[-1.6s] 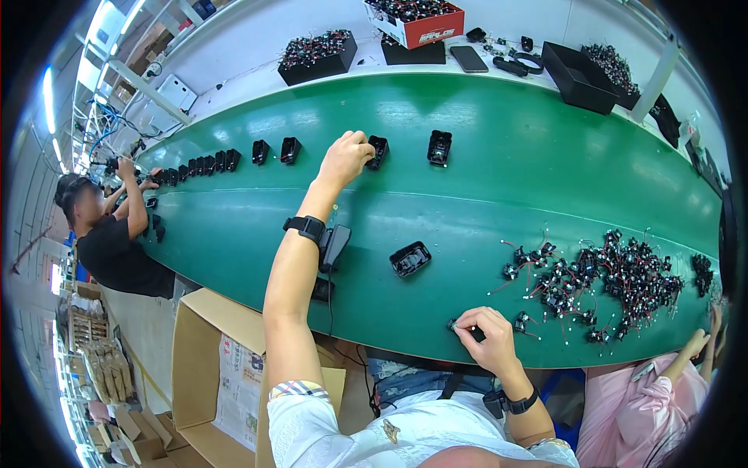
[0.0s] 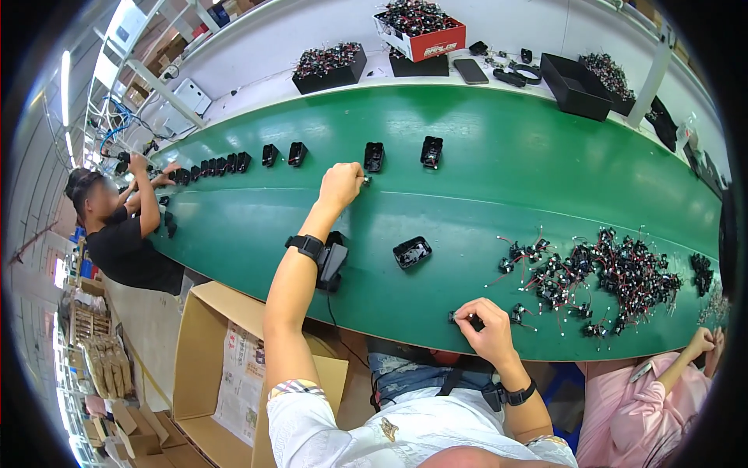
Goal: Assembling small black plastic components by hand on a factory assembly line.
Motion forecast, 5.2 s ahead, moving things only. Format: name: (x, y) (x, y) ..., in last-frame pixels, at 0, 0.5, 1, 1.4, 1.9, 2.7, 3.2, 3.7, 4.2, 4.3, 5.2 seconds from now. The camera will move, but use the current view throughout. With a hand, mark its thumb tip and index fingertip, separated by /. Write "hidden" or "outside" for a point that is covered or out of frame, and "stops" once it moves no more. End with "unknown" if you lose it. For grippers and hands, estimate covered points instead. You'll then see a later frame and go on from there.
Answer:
black plastic housing: (411, 253) (411, 253) (411, 253) (411, 253) (418, 256) (444, 345) (446, 350) (444, 340) (439, 327) (434, 255) (432, 151)
small black component with red wires: (466, 319) (467, 319) (468, 319) (469, 318) (470, 312) (456, 355) (461, 355) (451, 348) (447, 336) hidden hidden
left hand: (362, 179)/(359, 177) (366, 161)/(362, 161) (364, 160)/(362, 161) (365, 156)/(361, 150) (424, 272)/(409, 236) (441, 372)/(447, 330) (450, 373)/(442, 336) (440, 365)/(442, 325) (433, 331)/(443, 297) (384, 291)/(370, 270) (349, 281)/(319, 263)
right hand: (461, 318)/(464, 317) (462, 317)/(466, 316) (463, 316)/(465, 316) (462, 316)/(465, 316) (466, 306)/(468, 304) (461, 359)/(467, 359) (463, 359)/(476, 360) (461, 367)/(471, 354) (443, 356)/(449, 331) (446, 277)/(454, 255) (495, 211)/(496, 196)

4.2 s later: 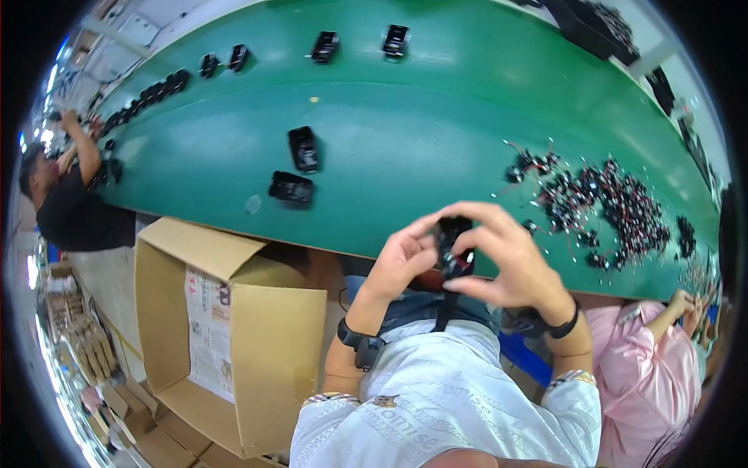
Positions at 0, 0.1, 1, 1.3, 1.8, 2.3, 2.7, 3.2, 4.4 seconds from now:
black plastic housing: (455, 246) (446, 152) (420, 40) stops
black plastic housing: (291, 188) (291, 188) (302, 194) (400, 204) (427, 204) (432, 188) (432, 188) (432, 188) (454, 201)
small black component with red wires: hidden hidden hidden hidden hidden hidden (484, 180) (507, 190) (478, 213)
small black component with red wires: hidden hidden (518, 171) (523, 169) hidden hidden hidden (498, 173) (498, 173)
left hand: (437, 252)/(443, 209) (371, 202)/(351, 175) (321, 194)/(283, 174) (408, 218)/(383, 173) (436, 222)/(419, 174) (507, 197)/(491, 158) (491, 188)/(479, 154) (493, 208)/(496, 179) (467, 231)/(459, 199)
right hand: (454, 283)/(464, 251) (452, 184)/(462, 157) (501, 116)/(502, 101) (515, 179)/(524, 152) (531, 154)/(531, 149) (542, 154)/(535, 141) (495, 182)/(494, 165) (519, 193)/(519, 185) (483, 218)/(487, 215)

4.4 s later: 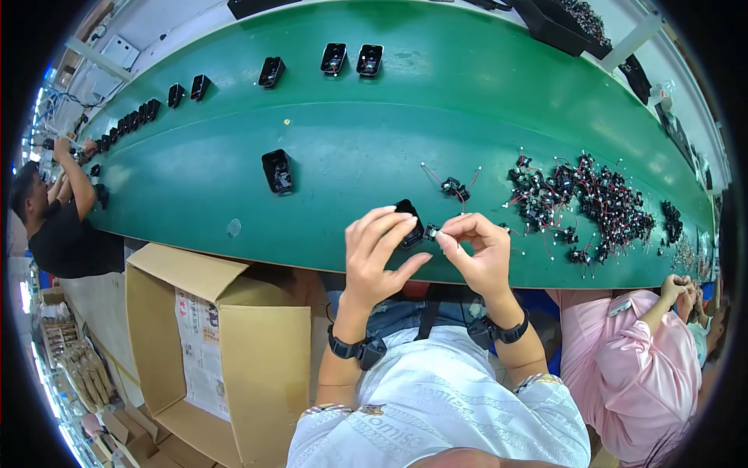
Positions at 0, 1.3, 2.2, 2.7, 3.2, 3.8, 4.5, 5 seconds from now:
black plastic housing: (408, 223) (408, 236) (412, 234) (406, 173) (432, 210) (390, 81) (377, 74) (377, 74)
black plastic housing: (277, 172) (277, 172) (277, 172) (277, 172) (277, 172) (277, 172) (275, 170) (320, 195)
small black component with red wires: (434, 233) (412, 247) (414, 244) (408, 188) (430, 219) hidden hidden hidden
small black component with red wires: hidden hidden hidden hidden hidden (456, 224) (452, 228) (448, 248)
left hand: (425, 252)/(411, 221) (416, 256)/(397, 200) (415, 257)/(400, 200) (407, 202)/(398, 137) (430, 239)/(436, 178) (393, 101)/(384, 59) (290, 183)/(260, 150) (343, 210)/(310, 172)
right hand: (440, 238)/(444, 233) (422, 245)/(421, 238) (429, 255)/(424, 239) (445, 249)/(439, 214) (435, 227)/(434, 192) (478, 240)/(474, 225) (456, 236)/(454, 229) (452, 248)/(453, 241)

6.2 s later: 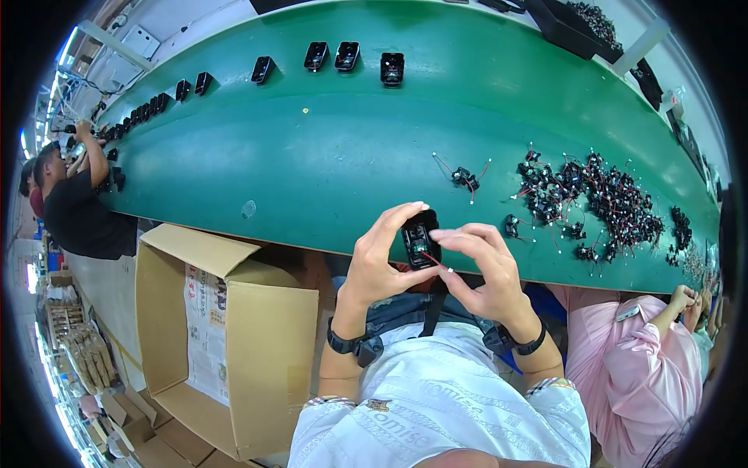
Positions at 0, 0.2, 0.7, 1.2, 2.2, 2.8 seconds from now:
black plastic housing: (421, 239) (433, 236) (454, 185) (441, 90) (438, 68) (438, 68)
small black component with red wires: (421, 247) (433, 246) (453, 195) hidden hidden hidden
left hand: (439, 263)/(421, 203) (445, 262)/(432, 204) (462, 217)/(458, 153) (447, 113)/(439, 68) (237, 340)/(227, 342) (266, 379)/(266, 382)
right hand: (446, 271)/(442, 252) (452, 270)/(442, 249) (483, 213)/(480, 186) (470, 237)/(466, 207) (458, 254)/(453, 247) (369, 288)/(366, 275)

